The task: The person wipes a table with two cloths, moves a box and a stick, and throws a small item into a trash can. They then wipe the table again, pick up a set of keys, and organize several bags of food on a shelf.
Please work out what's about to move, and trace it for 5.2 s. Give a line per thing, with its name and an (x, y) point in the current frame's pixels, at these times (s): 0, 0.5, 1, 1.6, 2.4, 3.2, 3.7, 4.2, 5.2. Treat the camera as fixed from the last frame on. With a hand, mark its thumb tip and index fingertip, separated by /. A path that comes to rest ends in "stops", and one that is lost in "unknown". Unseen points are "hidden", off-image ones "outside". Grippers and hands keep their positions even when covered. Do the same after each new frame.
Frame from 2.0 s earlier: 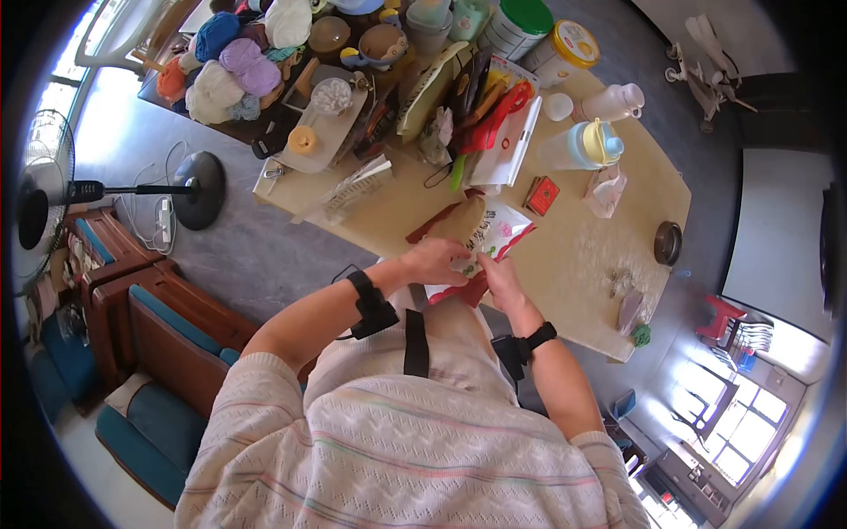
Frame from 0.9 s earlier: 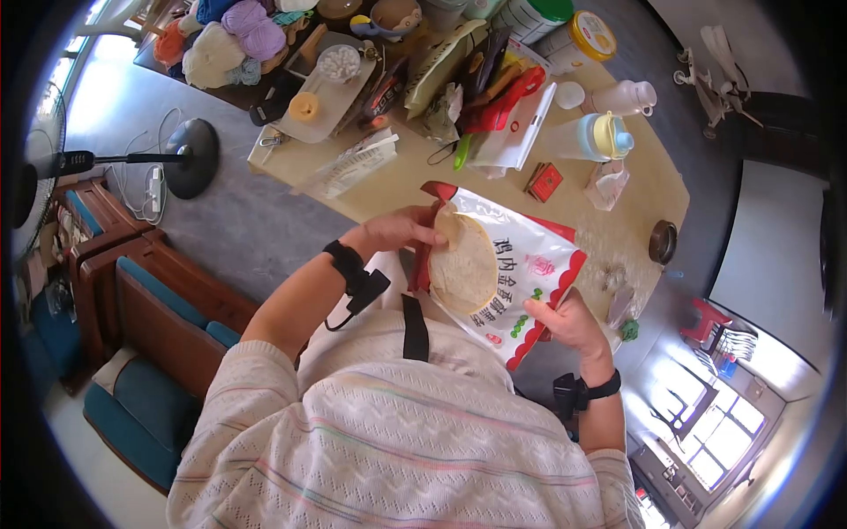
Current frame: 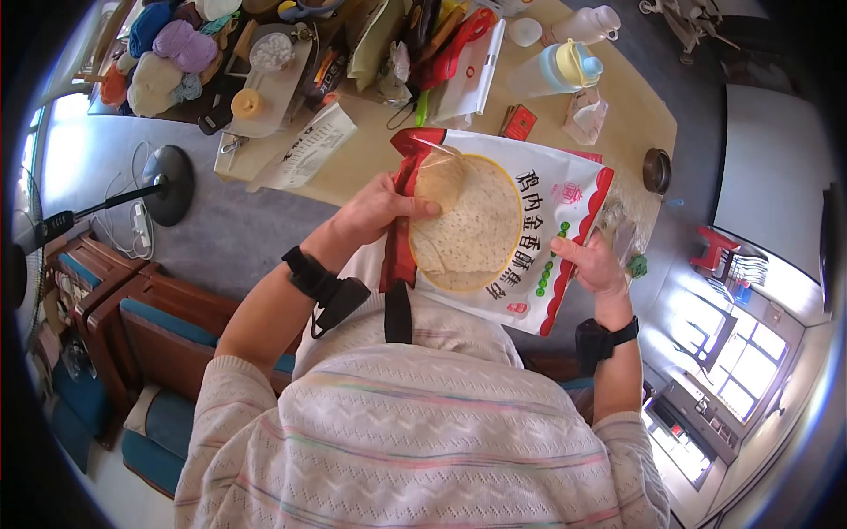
white and red cracker bag: (492, 227) (492, 227) (491, 224) (505, 217) (507, 218) (491, 232) (551, 139) (565, 19) (566, 155)
pale green Mommy Fun bag: (376, 40) (376, 40) (376, 40) (376, 40) (376, 40) (376, 40) (376, 40) (387, 8) outside
left hand: (438, 211)/(445, 186) (443, 217)/(450, 186) (442, 214)/(450, 183) (432, 210)/(442, 195) (409, 187)/(416, 168) (411, 135)/(429, 147) (365, 133)/(369, 126) (382, 44)/(370, 27) (404, 24)/(396, 4)
right hand: (556, 242)/(549, 218) (549, 240)/(543, 223) (547, 240)/(537, 223) (558, 236)/(548, 214) (559, 235)/(551, 210) (553, 246)/(543, 208) (629, 167)/(622, 126) (657, 39)/(644, 25) (628, 183)/(626, 156)

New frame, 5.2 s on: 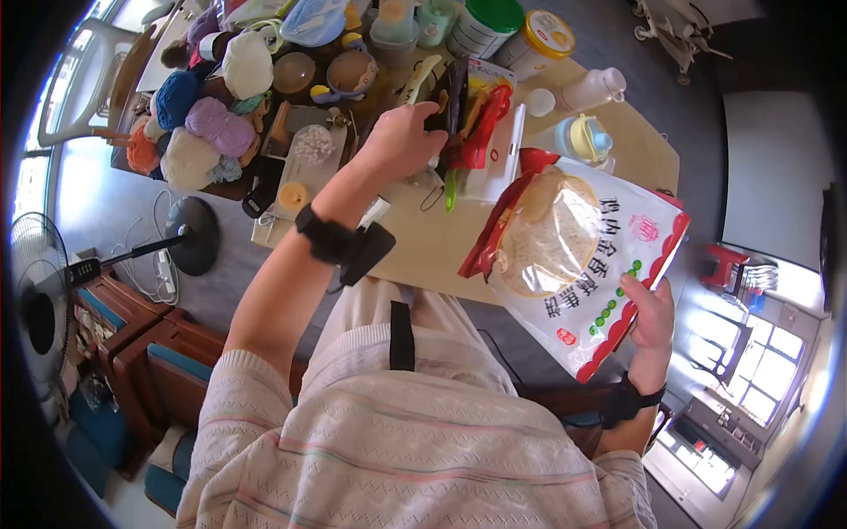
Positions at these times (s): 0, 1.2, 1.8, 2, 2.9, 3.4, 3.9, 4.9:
white and red cracker bag: (580, 255) (557, 290) (455, 203) (354, 174) (283, 140) (274, 135) (270, 119) (390, 97)
red and gold snack bag: hidden (563, 320) (529, 245) (481, 229) stops
pale green Mommy Fun bag: (418, 85) (412, 110) (412, 110) (412, 110) (412, 110) (412, 110) (421, 109) (463, 110)
left hand: (445, 141)/(433, 112) (501, 312)/(528, 280) (405, 262)/(412, 239) (327, 236)/(337, 211) (262, 195)/(275, 170) (249, 186)/(260, 161) (248, 162)/(262, 138) (384, 120)/(391, 110)
right hand: (628, 277)/(628, 251) (579, 283)/(571, 281) (546, 238)/(537, 245) (555, 231)/(547, 241) (537, 238)/(531, 240) (422, 137)/(428, 154) (416, 118)/(423, 124) (491, 110)/(487, 109)

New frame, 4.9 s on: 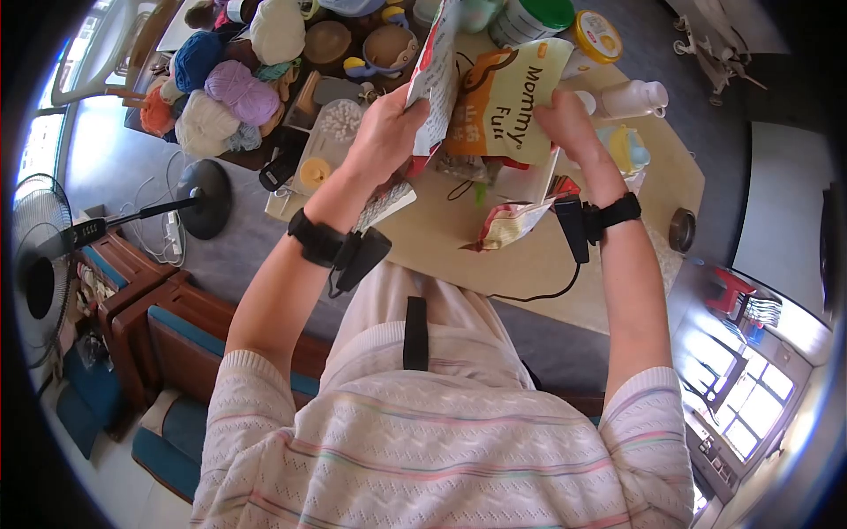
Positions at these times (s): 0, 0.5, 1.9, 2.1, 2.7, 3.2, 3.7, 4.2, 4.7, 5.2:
white and red cracker bag: (434, 79) (460, 75) (420, 104) stops
red and gold snack bag: (516, 221) (516, 221) (516, 221) (499, 230) (520, 262) (535, 278) (560, 242) (544, 150) (531, 132) (565, 172)
pale green Mommy Fun bag: (508, 103) (510, 99) (464, 73) (472, 60) (457, 84) stops
dark brown snack bag: (500, 88) (500, 88) (500, 88) (500, 88) (500, 88) (510, 81) (492, 70) (491, 72) (499, 82) (496, 89)
left hand: (427, 104)/(435, 94) (447, 137)/(456, 118) (453, 91)/(451, 60) (478, 97)/(481, 66) (523, 133)/(532, 106) (528, 157)/(540, 152) (486, 133)/(503, 131) (484, 139)/(503, 131) (497, 165)/(511, 153) (462, 244)/(461, 237)
right hand: (538, 108)/(533, 106) (531, 102)/(526, 101) (533, 190)/(524, 190) (520, 197)/(513, 192) (544, 268)/(549, 256) (557, 284)/(553, 274) (599, 248)/(590, 243) (556, 138)/(549, 133) (542, 121)/(533, 112) (598, 157)/(589, 149)

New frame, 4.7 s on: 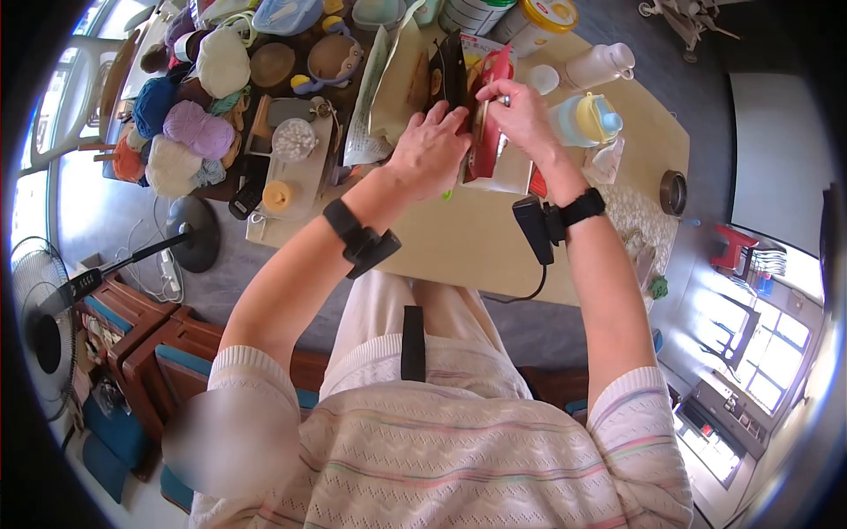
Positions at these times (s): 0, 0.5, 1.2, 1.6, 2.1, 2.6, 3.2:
red and gold snack bag: (490, 116) (522, 152) (500, 132) (476, 131) (504, 150) (519, 155) (494, 113)
flat white box: (510, 169) (510, 169) (510, 169) (510, 169) hidden hidden (510, 151)
left hand: (452, 157)/(466, 143) (432, 244)/(431, 236) (415, 204)/(422, 190) (418, 217)/(422, 201) (444, 227)/(451, 206) (474, 195)/(461, 185) (477, 153)/(470, 158)
right hand: (494, 103)/(483, 96) (553, 130)/(542, 123) (527, 103)/(521, 92) (497, 109)/(491, 100) (538, 149)/(538, 117) (543, 142)/(539, 140) (522, 152)/(526, 142)

